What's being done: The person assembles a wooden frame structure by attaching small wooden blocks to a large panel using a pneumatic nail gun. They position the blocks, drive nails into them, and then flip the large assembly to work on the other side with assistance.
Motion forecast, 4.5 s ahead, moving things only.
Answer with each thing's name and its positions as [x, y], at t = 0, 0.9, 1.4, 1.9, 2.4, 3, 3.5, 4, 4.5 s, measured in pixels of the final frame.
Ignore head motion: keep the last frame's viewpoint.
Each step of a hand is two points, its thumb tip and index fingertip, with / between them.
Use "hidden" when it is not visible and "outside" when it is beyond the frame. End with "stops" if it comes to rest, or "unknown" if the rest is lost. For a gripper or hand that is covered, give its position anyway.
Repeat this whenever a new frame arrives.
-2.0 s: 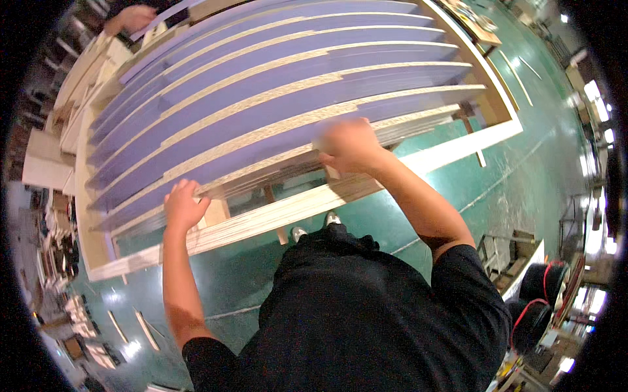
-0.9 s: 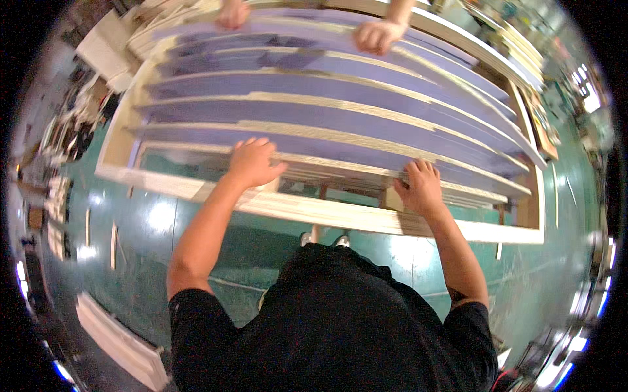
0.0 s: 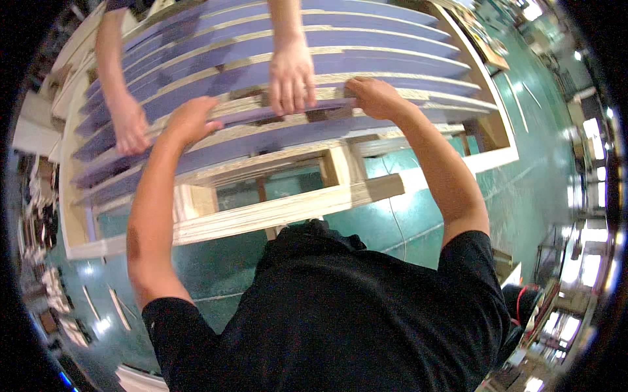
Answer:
long purple particleboard slat: [285, 113] [296, 119] [264, 127] [261, 125] [261, 120] [252, 128] [247, 130] [236, 139] [259, 136]
long purple particleboard slat: hidden hidden hidden hidden outside outside outside outside [282, 77]
left hand: [219, 126]/[216, 106] [217, 145]/[212, 128] [227, 141]/[225, 123] [227, 137]/[228, 122] [178, 159]/[171, 133] [146, 182]/[140, 165] [155, 176]/[149, 154] [158, 174]/[153, 159] [204, 99]/[196, 77]
right hand: [357, 101]/[350, 90] [410, 110]/[415, 89] [410, 107]/[414, 90] [382, 105]/[389, 98] [348, 119]/[346, 104] [341, 118]/[339, 102] [352, 114]/[350, 93] [357, 113]/[352, 94] [340, 72]/[331, 49]

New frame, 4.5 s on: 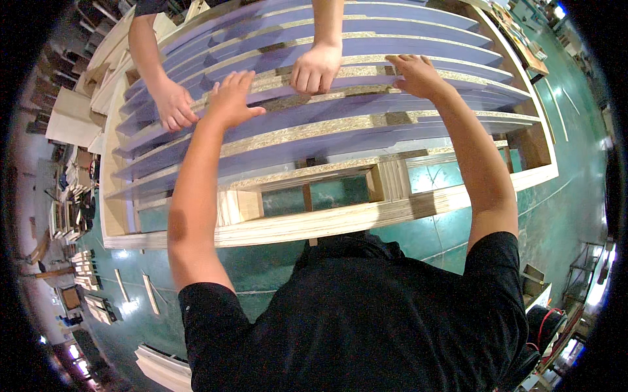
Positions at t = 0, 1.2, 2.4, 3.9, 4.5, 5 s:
long purple particleboard slat: [339, 84] [317, 88] [304, 95] [289, 107] [290, 104] [291, 109]
left hand: [257, 100]/[250, 77] [270, 112]/[271, 97] [270, 111]/[276, 99] [209, 142]/[194, 117] [214, 132]/[212, 116] [211, 133]/[205, 109]
right hand: [396, 83]/[387, 58] [465, 85]/[479, 78] [401, 85]/[400, 67] [395, 92]/[393, 79] [398, 93]/[392, 72] [387, 88]/[382, 62]

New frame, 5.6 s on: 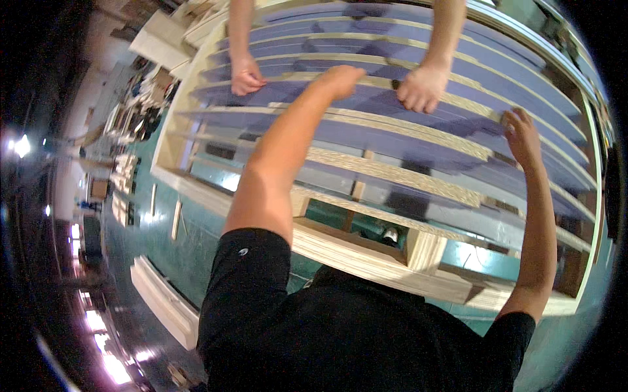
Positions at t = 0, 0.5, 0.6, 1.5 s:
long purple particleboard slat: [381, 90] [360, 85] [357, 87] [383, 88]
left hand: [351, 91]/[358, 78] [357, 85]/[363, 79] [359, 85]/[365, 80] [375, 80]/[371, 76]
right hand: [510, 125]/[511, 112] [503, 121]/[511, 115] [491, 115]/[501, 112] [484, 119]/[487, 105]

